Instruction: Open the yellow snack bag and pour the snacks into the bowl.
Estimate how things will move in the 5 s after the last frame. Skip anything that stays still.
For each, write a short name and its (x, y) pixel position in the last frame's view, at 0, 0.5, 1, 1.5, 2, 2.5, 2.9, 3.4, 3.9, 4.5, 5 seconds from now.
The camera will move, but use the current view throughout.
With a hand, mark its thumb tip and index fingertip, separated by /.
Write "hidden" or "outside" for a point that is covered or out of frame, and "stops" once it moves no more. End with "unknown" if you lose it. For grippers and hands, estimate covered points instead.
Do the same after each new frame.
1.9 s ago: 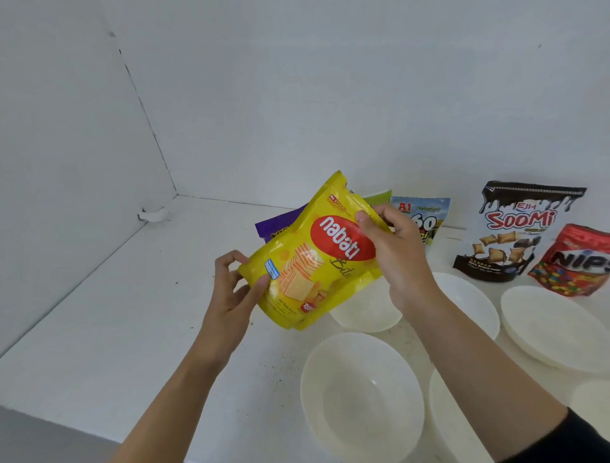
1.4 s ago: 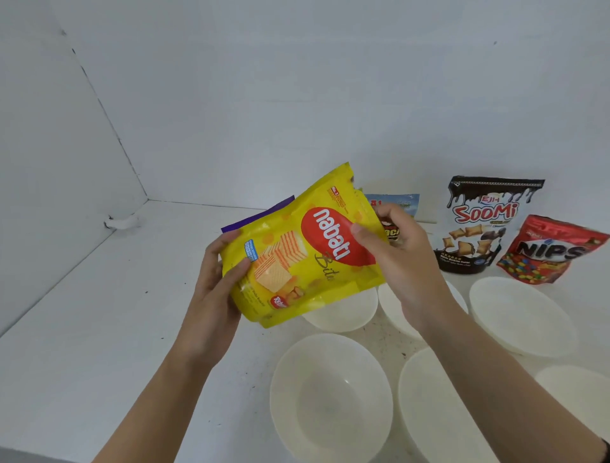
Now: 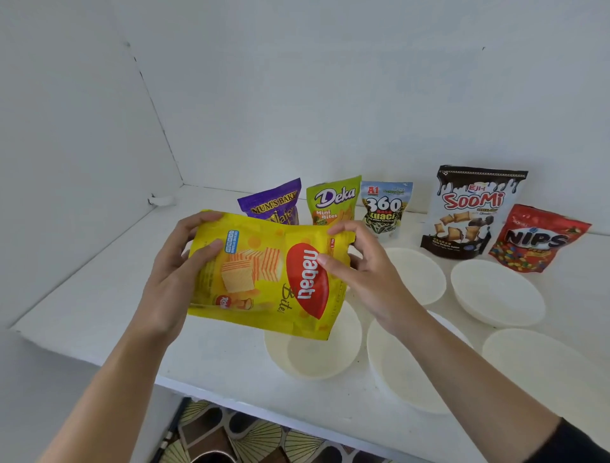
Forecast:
yellow Nabati snack bag: (267, 274) (253, 278) (257, 261) (256, 261) (261, 263) (262, 259) (264, 266) (276, 243) (275, 236) (287, 258) (288, 251)
left hand: (217, 241)/(220, 218) (215, 237)/(220, 216) (224, 218)/(236, 200) (232, 220)/(244, 200) (234, 226)/(241, 206) (238, 219)/(240, 203) (245, 220)/(253, 203) (279, 200)/(284, 177) (290, 177)/(298, 156) (315, 217)/(318, 165) (302, 202)/(296, 182)
right hand: (320, 252)/(330, 235) (310, 271)/(310, 268) (328, 253)/(322, 260) (327, 264)/(323, 269) (327, 261)/(327, 260) (335, 261)/(332, 261) (330, 276)/(328, 274) (334, 266)/(340, 266) (332, 265)/(335, 263) (339, 291)/(340, 284) (343, 290)/(345, 288)

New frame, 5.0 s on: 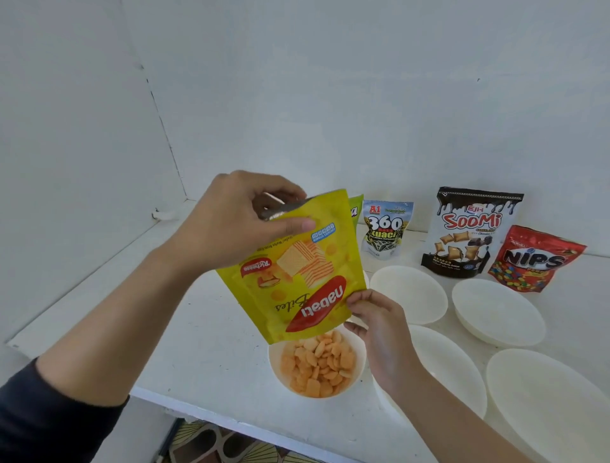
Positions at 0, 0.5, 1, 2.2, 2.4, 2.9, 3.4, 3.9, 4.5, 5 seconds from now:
yellow Nabati snack bag: (297, 269) (303, 261) (301, 268) (300, 270) (290, 280) (311, 264) (286, 315) (111, 427) outside outside
left hand: (315, 223)/(308, 203) (319, 223)/(324, 197) (313, 221)/(313, 208) (258, 264)/(252, 257) (263, 286)/(248, 266) (286, 308)/(250, 256) (256, 283)/(249, 258) (65, 371)/(39, 350) outside outside
right hand: (350, 308)/(352, 306) (319, 276)/(318, 264) (331, 311)/(328, 299) (315, 309)/(354, 258) (338, 286)/(371, 256) (359, 234)/(372, 226) (307, 238)/(335, 211) (165, 313)/(174, 295) (54, 439)/(56, 427) outside

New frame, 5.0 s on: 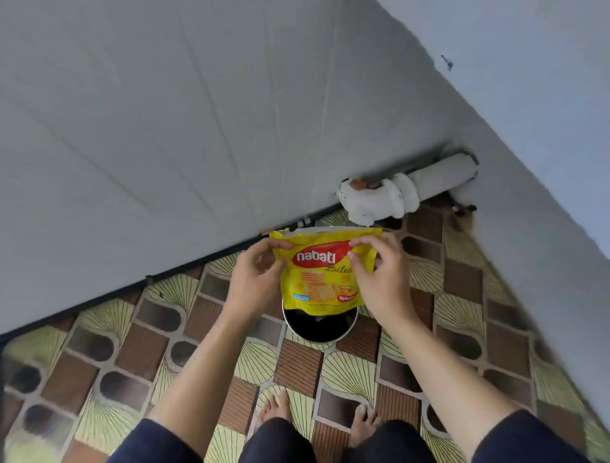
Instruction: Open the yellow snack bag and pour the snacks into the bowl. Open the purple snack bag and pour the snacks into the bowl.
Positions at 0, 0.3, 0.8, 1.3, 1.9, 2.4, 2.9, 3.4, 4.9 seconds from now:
yellow Nabati snack bag: (321, 271) (311, 279) (333, 309) (333, 309) hidden hidden hidden hidden hidden
left hand: (279, 260)/(291, 252) (290, 284)/(297, 275) (300, 233)/(307, 229) unknown
right hand: (349, 254)/(350, 247) (339, 276)/(339, 265) (355, 241)/(352, 226) unknown

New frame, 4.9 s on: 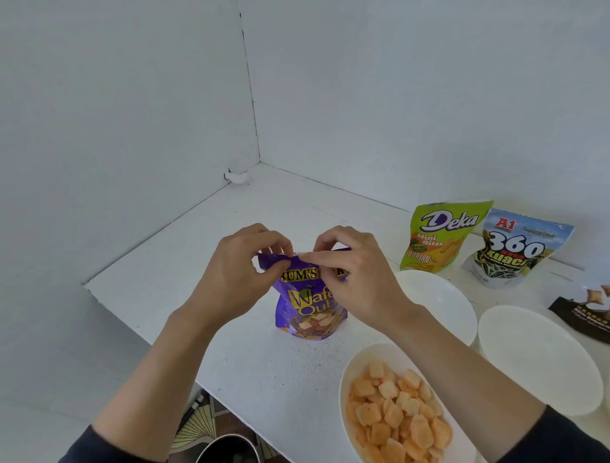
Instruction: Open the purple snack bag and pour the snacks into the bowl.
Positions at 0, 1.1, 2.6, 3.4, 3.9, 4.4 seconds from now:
purple Mum's Bake wafer bag: (309, 298) (308, 298) (322, 326) (318, 324) (315, 312) (313, 304)
left hand: (282, 262)/(289, 255) (285, 265)/(292, 260) (323, 283)/(329, 286) (308, 256)/(321, 259) (317, 265)/(321, 271) (319, 274)/(311, 277)
right hand: (325, 262)/(303, 256) (311, 261)/(301, 258) (338, 278)/(329, 280) (347, 257)/(327, 262) (336, 260)/(323, 263) (337, 267)/(325, 270)

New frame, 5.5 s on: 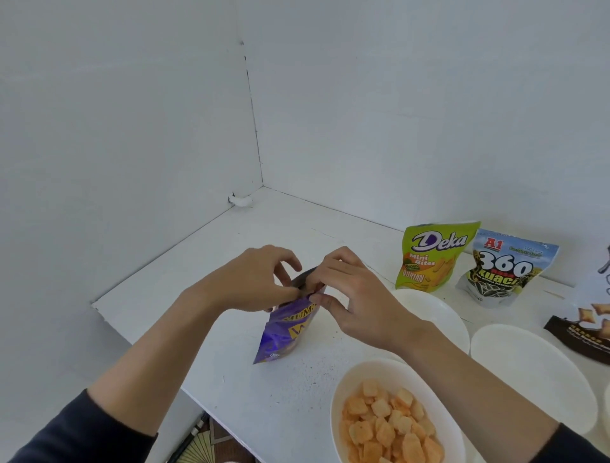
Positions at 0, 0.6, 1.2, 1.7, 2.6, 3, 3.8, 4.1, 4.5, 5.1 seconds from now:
purple Mum's Bake wafer bag: (288, 321) (288, 320) (308, 324) (331, 272) (471, 274) (521, 321) (536, 398) (525, 418) (532, 431) (531, 442)
left hand: (300, 290)/(302, 273) (287, 269)/(291, 274) (294, 259)/(296, 265) (306, 272)/(309, 258) (396, 273)/(395, 251) (436, 307)/(432, 275) (445, 350)/(461, 315) (443, 342)/(470, 320) (472, 344)/(482, 323) (490, 355)/(506, 336)
right hand: (312, 294)/(312, 292) (317, 297)/(308, 300) (319, 280)/(320, 283) (357, 222)/(358, 227) (577, 242)/(578, 240) outside outside outside outside outside

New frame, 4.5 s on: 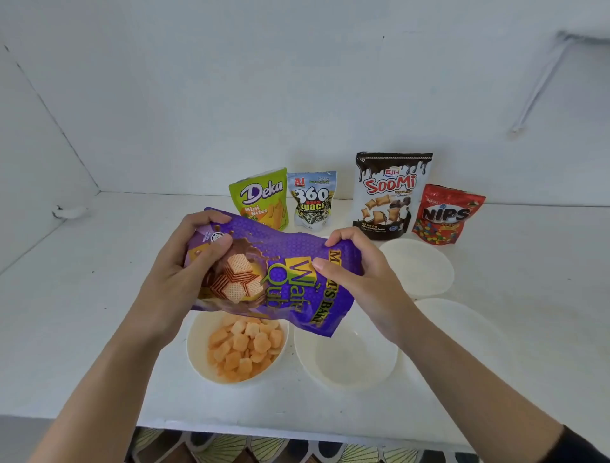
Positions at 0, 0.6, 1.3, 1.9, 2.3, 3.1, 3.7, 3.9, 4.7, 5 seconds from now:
purple Mum's Bake wafer bag: (273, 273) (278, 281) (286, 281) (291, 273) (291, 251) (295, 249) (293, 253) (303, 254) (299, 239) (308, 274)
left hand: (222, 234)/(225, 218) (236, 237)/(245, 223) (268, 233)/(266, 212) (278, 221)/(279, 199) (262, 204)/(266, 182) (278, 191)/(278, 168) (279, 199)/(283, 175) (287, 205)/(289, 180) (287, 182)/(289, 158) (311, 232)/(310, 198)
right hand: (316, 261)/(327, 247) (340, 273)/(333, 267) (333, 298)/(340, 284) (339, 280)/(343, 273) (345, 265)/(349, 256) (360, 261)/(356, 253) (362, 267)/(359, 257) (367, 262)/(363, 255) (368, 251)/(361, 245) (354, 278)/(359, 276)

